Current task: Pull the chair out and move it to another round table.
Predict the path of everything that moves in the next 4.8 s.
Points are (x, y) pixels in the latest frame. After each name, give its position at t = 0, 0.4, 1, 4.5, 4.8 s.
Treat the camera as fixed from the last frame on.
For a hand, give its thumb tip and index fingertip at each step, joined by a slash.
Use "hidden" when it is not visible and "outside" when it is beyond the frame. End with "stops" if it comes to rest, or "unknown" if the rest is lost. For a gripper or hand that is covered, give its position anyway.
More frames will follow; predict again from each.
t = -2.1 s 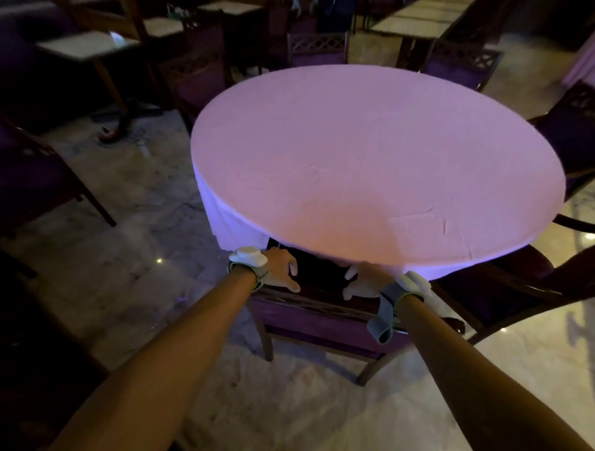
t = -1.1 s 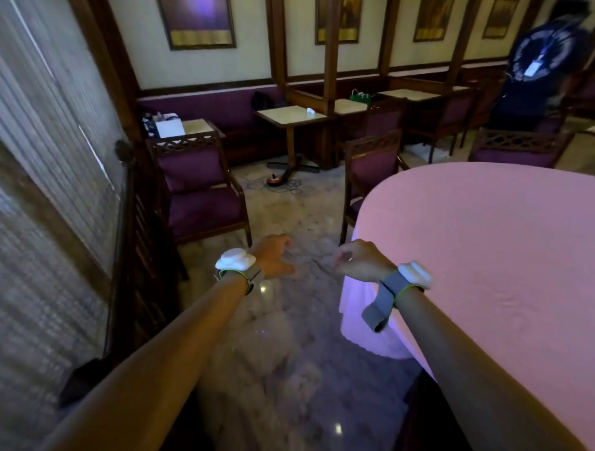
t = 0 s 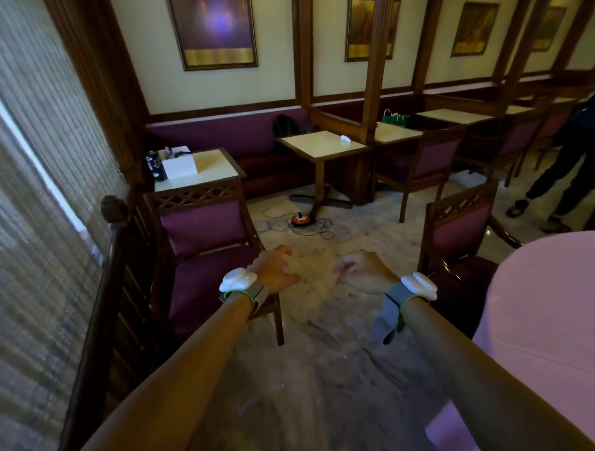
wooden armchair with purple upholstery: (212, 260) (212, 260) (212, 260) (227, 264) (244, 281)
left hand: (305, 279)/(294, 255) (291, 211)/(284, 201) (256, 168)/(250, 167) unknown
right hand: (338, 279)/(332, 274) (317, 209)/(313, 208) (273, 160)/(271, 161) (200, 195)/(199, 201) (206, 202)/(205, 209)

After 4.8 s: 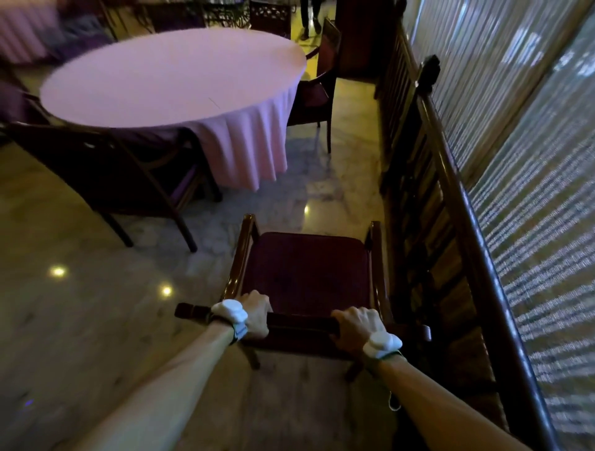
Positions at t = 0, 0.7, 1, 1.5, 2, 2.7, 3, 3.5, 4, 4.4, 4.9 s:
wooden armchair with purple upholstery: (307, 296) (293, 220) (290, 194) (288, 160) (288, 132) (290, 119) (294, 117) (292, 116) (293, 111) (294, 107) (286, 104)
left hand: (270, 323)/(266, 315) (267, 234)/(266, 232) (266, 201)/(264, 198) (271, 161)/(269, 159) (282, 130)/(280, 132) (288, 115)/(285, 120) (288, 116)/(284, 122) (293, 112)/(286, 117) (293, 104)/(284, 108) (293, 98)/(286, 103) (278, 101)/(269, 104)
right hand: (327, 327)/(334, 317) (313, 224)/(317, 219) (306, 194)/(309, 189) (305, 155)/(305, 151) (309, 121)/(305, 120) (315, 110)/(308, 109) (314, 110)/(316, 110) (315, 102)/(315, 105) (315, 87)/(317, 88) (312, 82)/(314, 82) (307, 84)/(306, 86)

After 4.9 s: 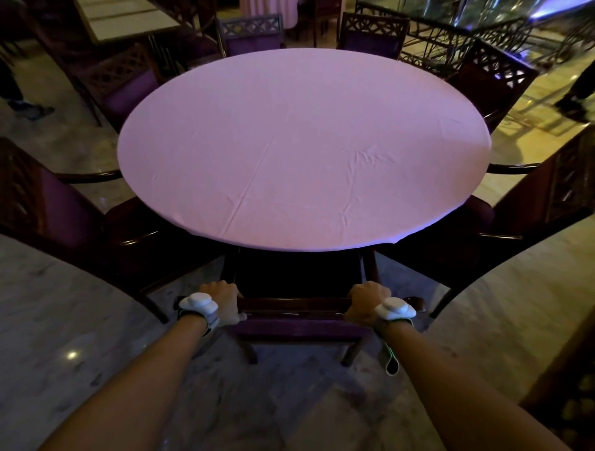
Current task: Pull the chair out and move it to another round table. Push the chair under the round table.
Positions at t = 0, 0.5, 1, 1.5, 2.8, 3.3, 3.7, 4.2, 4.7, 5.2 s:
wooden armchair with purple upholstery: (299, 299) (298, 292) (298, 276) (302, 269) (221, 268) (203, 278) (209, 286) (286, 293) (293, 311) (295, 313)
left hand: (249, 316)/(239, 303) (254, 303)/(243, 291) (260, 281)/(251, 269) (263, 274)/(253, 262) (37, 244)/(50, 242) (48, 245)/(63, 244) (159, 271)/(176, 272) (252, 296)/(246, 287) (257, 322)/(253, 312) (255, 330)/(254, 320)
right hand: (348, 311)/(351, 306) (352, 301)/(356, 299) (355, 278)/(358, 277) (354, 269)/(355, 267) (210, 260)/(213, 263) (198, 273)/(205, 274) (213, 295)/(219, 281) (346, 287)/(342, 283) (353, 331)/(348, 324) (360, 315)/(348, 311)

